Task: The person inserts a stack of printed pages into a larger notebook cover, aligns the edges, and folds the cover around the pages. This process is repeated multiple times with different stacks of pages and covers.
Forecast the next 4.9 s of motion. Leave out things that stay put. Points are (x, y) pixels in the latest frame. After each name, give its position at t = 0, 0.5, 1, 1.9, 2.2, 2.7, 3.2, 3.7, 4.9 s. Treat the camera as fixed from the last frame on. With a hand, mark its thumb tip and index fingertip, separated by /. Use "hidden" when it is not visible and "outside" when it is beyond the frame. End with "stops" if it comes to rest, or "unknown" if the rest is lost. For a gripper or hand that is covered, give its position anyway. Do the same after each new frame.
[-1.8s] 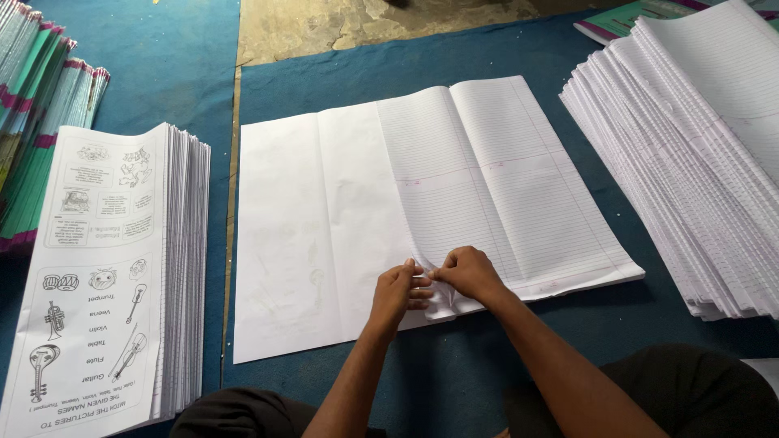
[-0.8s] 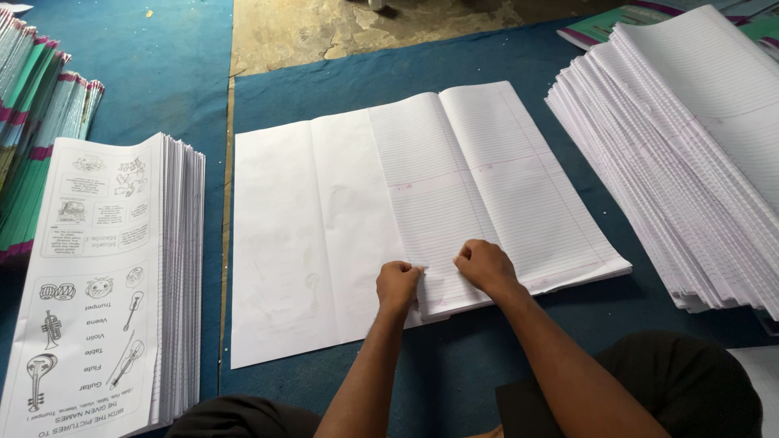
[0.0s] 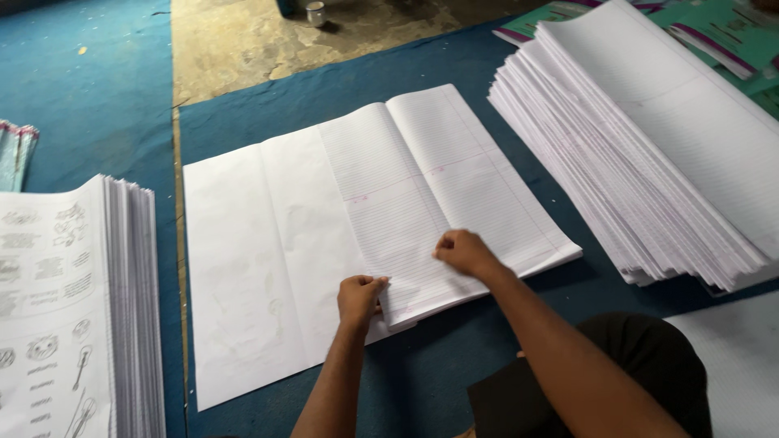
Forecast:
folded bundle of ruled pages: (663, 103) (663, 103) (663, 103) (696, 113) (684, 115) (658, 120) (480, 160) (440, 173) (435, 181)
thin set of open ruled sheets: (432, 201) (429, 198) (431, 198) (430, 198) (431, 196) (433, 196) (404, 221) (402, 303) (403, 312)
right hand: (432, 254)/(439, 254) (540, 177)/(548, 163) (634, 140)/(653, 117) (615, 168)/(650, 150) (629, 175)/(646, 151) (595, 155)/(609, 138) (516, 126)/(525, 109) (505, 165)/(508, 156) (515, 183)/(517, 176)

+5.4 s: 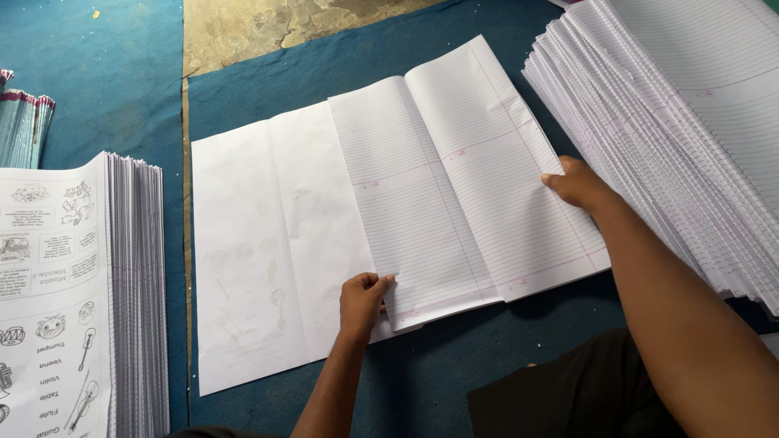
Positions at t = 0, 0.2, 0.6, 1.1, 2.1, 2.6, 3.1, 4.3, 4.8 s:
folded bundle of ruled pages: (450, 176) (450, 176) (447, 177) (449, 180) (468, 174) (471, 172) (481, 171) (486, 166) (487, 166)
left hand: (390, 277)/(390, 283) (390, 278)/(389, 283) (389, 280)/(388, 283) (395, 293)/(396, 297) (491, 237)/(485, 244) (538, 231)/(533, 237) (567, 235)/(556, 240) (485, 256)/(481, 254) (498, 250)/(506, 251)
right hand: (543, 177)/(552, 166) (542, 178)/(551, 167) (539, 176)/(546, 168) (539, 177)/(557, 158) (536, 180)/(544, 166) (535, 182)/(548, 163) (530, 152)/(529, 171) (540, 179)/(555, 172) (532, 179)/(548, 169)

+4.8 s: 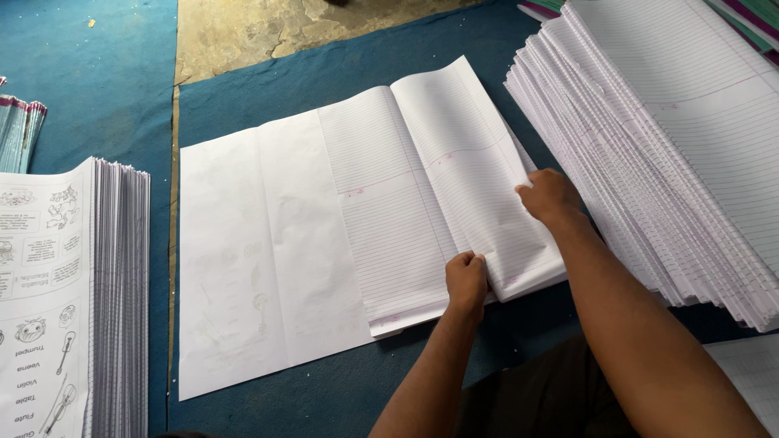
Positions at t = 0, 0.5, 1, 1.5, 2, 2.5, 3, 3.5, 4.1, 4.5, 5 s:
folded bundle of ruled pages: (472, 173) (472, 172) (465, 176) (457, 176) (434, 182) (416, 179) (346, 214) (337, 220) stops
printed cover sheet with instrument drawings: (273, 243) (273, 243) (273, 243) (273, 243) (273, 243) (273, 243) (273, 243) (258, 242) stops
left hand: (481, 255)/(489, 256) (482, 249)/(491, 254) (438, 254)/(440, 256) (448, 264)/(447, 254) (412, 272)/(410, 263) (357, 283)/(358, 281) (211, 329)/(192, 325) (210, 337)/(181, 339) (196, 334)/(190, 337) (172, 332)/(174, 335) (206, 328)/(193, 334)
right hand: (516, 186)/(532, 176) (530, 192)/(543, 187) (511, 209)/(522, 210) (501, 209)/(517, 198) (469, 221)/(481, 220) (453, 221)/(456, 210) (383, 253)/(385, 241) (375, 261)/(382, 248) stops

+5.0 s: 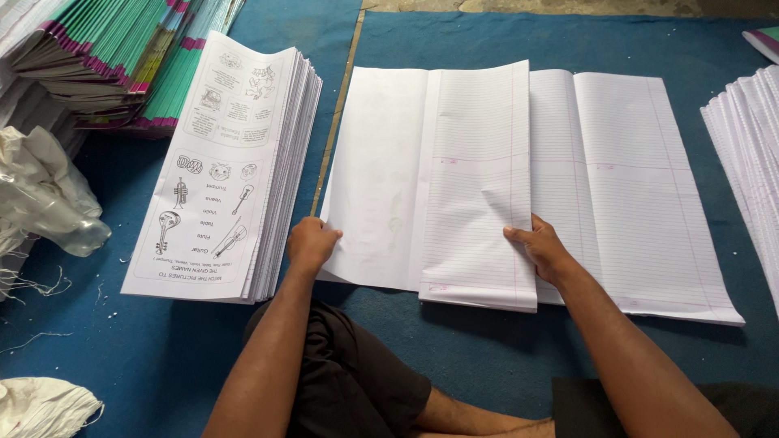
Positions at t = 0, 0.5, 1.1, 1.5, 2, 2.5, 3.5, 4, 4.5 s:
folded bundle of ruled pages: (478, 183) (471, 175) (490, 178) (499, 179) hidden hidden hidden hidden hidden
printed cover sheet with instrument drawings: (414, 176) (402, 173) (447, 159) (455, 159) (467, 175) (470, 175) (448, 178) (438, 176) (454, 184)
left hand: (339, 233)/(325, 234) (366, 210)/(361, 205) (460, 218)/(453, 224) (474, 227)/(466, 232) (501, 238)/(484, 253) (411, 224)/(416, 230) (405, 211)/(408, 217) (392, 209)/(406, 216) (419, 230)/(424, 236)
right hand: (504, 228)/(509, 220) (497, 220)/(496, 214) (493, 219)/(494, 212) (494, 218)/(496, 213) (494, 207)/(496, 213) (496, 221)/(497, 217) (513, 200)/(495, 223) (505, 189)/(477, 222) (481, 212)/(483, 204)

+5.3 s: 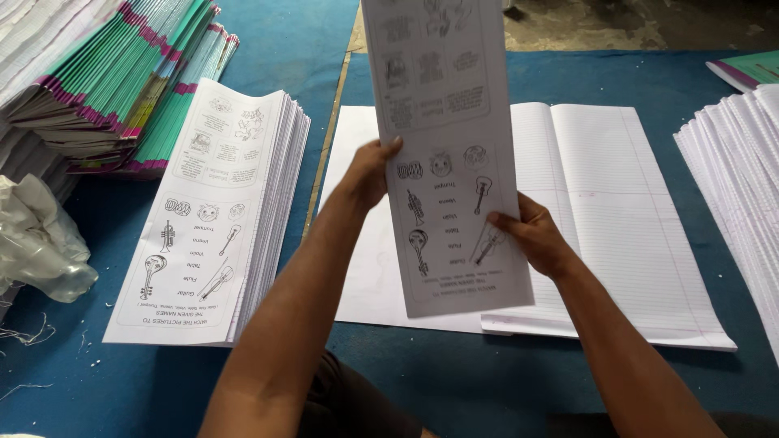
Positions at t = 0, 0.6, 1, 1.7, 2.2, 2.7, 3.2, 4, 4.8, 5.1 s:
printed cover sheet with instrument drawings: (450, 146) (452, 117) (462, 129) (461, 139) (464, 150) (459, 139) (453, 141) (448, 177) (443, 206) (430, 204)
left hand: (397, 139)/(406, 145) (402, 141)/(412, 142) (411, 161)/(418, 165) (412, 170)/(419, 178) (411, 200)/(421, 205) (404, 190)/(415, 192) (414, 222)/(416, 227) (414, 225)/(414, 221) (411, 241)/(411, 242) (396, 233)/(397, 233)
right hand: (490, 217)/(483, 195) (489, 142)/(497, 123) (486, 151)/(497, 131) (495, 163)/(495, 154) (497, 187)/(494, 174) (494, 179)/(487, 170) (487, 206)/(481, 198) (478, 210)/(478, 200) (469, 240)/(477, 228) (457, 235)/(466, 220)

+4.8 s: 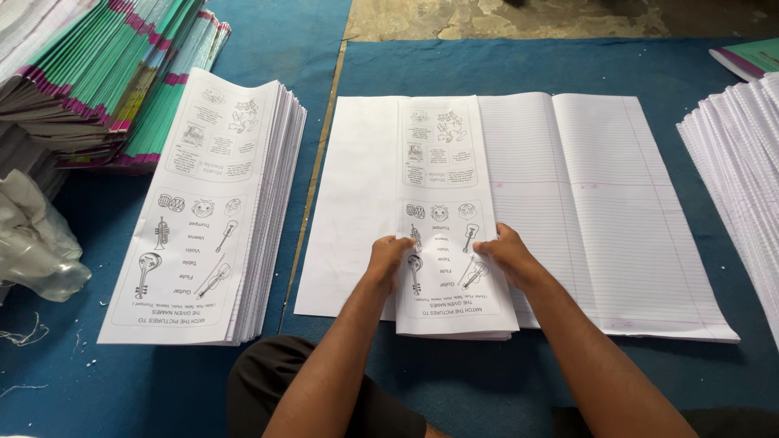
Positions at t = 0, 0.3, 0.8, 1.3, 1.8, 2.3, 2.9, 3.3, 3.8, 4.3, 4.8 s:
printed cover sheet with instrument drawings: (448, 209) (435, 207) (331, 176) (221, 190) (208, 207) (212, 205) (209, 205) (195, 203) stops
left hand: (415, 245)/(414, 245) (399, 236)/(400, 236) (288, 203)/(293, 200) (169, 222)/(174, 218) (162, 239)/(158, 233) (167, 236)/(161, 237) (162, 240)/(148, 232) (243, 194)/(229, 170) (403, 236)/(396, 221) (451, 250)/(454, 251) (460, 259)/(463, 259)
right hand: (475, 244)/(482, 231) (463, 239)/(471, 223) (358, 211)/(370, 193) (240, 228)/(259, 206) (222, 249)/(256, 222) (232, 239)/(279, 208) (229, 242)/(275, 213) (314, 210)/(338, 198) (430, 230)/(447, 217) (471, 255)/(494, 239) (498, 250)/(510, 265)

